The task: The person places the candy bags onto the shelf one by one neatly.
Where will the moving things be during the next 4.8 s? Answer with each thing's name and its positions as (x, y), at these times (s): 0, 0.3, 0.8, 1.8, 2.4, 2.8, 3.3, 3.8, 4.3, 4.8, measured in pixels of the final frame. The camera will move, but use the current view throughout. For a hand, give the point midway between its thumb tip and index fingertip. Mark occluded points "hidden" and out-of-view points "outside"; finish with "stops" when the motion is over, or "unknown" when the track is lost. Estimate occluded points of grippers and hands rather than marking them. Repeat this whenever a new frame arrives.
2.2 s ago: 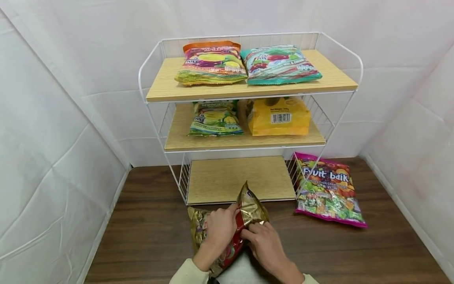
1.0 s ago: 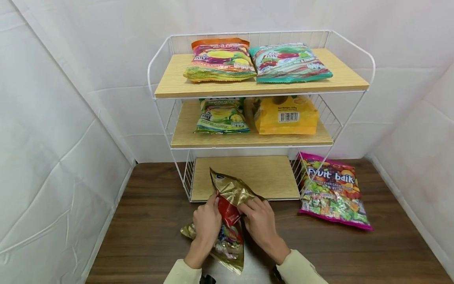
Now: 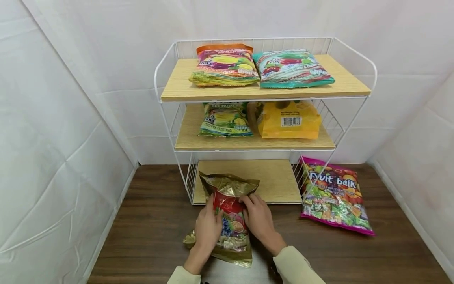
gold and red candy bag: (227, 217) (228, 218) (226, 216) (222, 209) (223, 201) (226, 199) (225, 191) (225, 189) (227, 188) (226, 184)
left hand: (220, 199) (220, 204) (223, 228) (217, 221) (222, 212) (225, 209) (227, 196) (220, 199) (222, 194) (222, 191)
right hand: (244, 201) (247, 204) (240, 233) (237, 223) (239, 213) (241, 212) (243, 203) (245, 201) (245, 199) (245, 196)

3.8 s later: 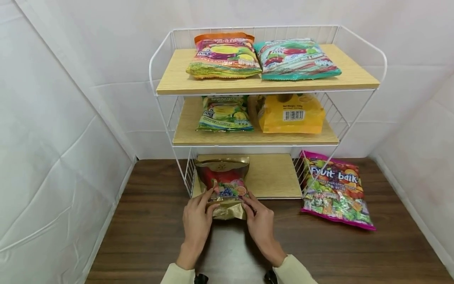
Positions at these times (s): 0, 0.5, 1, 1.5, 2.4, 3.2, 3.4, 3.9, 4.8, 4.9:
left hand: (219, 195) (222, 190) (222, 187) (213, 188) (211, 196) (211, 199) (211, 200) (234, 199) (268, 212) (268, 212)
right hand: (244, 197) (245, 195) (245, 192) (238, 191) (233, 197) (236, 201) (243, 203) (274, 205) (313, 197) (312, 197)

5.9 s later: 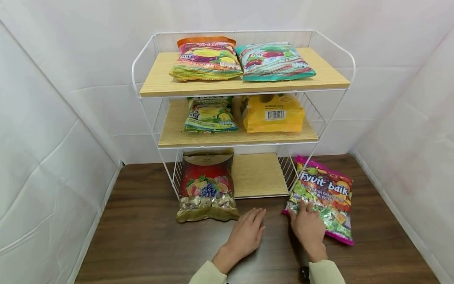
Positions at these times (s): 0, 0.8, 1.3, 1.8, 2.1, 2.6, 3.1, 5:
pink Fruit baik candy bag: (321, 199) (318, 214) (317, 216) (314, 219) (310, 224) (304, 224) (299, 228) (291, 229)
left hand: (266, 215) (280, 221) (291, 231) (301, 237) (301, 233) (298, 232) (293, 236) (280, 215)
right hand: (296, 203) (292, 206) (315, 199) (314, 204) (310, 208) (303, 213) (296, 217) (314, 247)

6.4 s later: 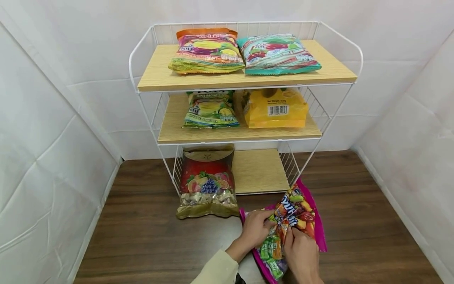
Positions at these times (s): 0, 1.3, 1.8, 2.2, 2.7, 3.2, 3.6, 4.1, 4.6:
pink Fruit baik candy bag: (283, 226) (269, 223) (265, 216) (262, 210) (262, 198) (263, 192) stops
left hand: (276, 213) (258, 212) (254, 209) (255, 205) (254, 193) (259, 191) (263, 204) (261, 206) (257, 217)
right hand: (289, 231) (277, 226) (273, 212) (272, 199) (272, 190) (274, 183) (275, 175) (276, 175) (282, 201)

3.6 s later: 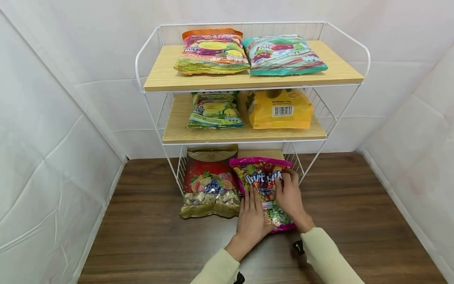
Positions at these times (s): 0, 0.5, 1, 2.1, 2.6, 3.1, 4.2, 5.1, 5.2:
pink Fruit baik candy bag: (265, 192) (264, 193) (266, 193) (267, 187) (266, 181) (261, 179) (260, 174) (260, 169) (260, 168)
left hand: (267, 205) (264, 207) (261, 218) (266, 200) (262, 191) (258, 190) (254, 184) stops
right hand: (278, 176) (280, 176) (286, 203) (287, 200) (280, 204) (279, 196) (274, 181) (276, 178) (278, 178)

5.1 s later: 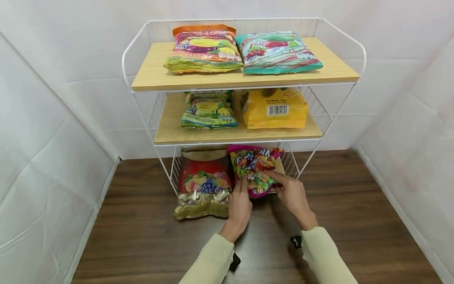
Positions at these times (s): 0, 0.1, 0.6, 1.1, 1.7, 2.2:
left hand: (247, 183) (248, 182) (252, 185) (252, 180) (252, 194) (256, 197)
right hand: (272, 178) (273, 177) (274, 175) (279, 178) (267, 194) (273, 191)

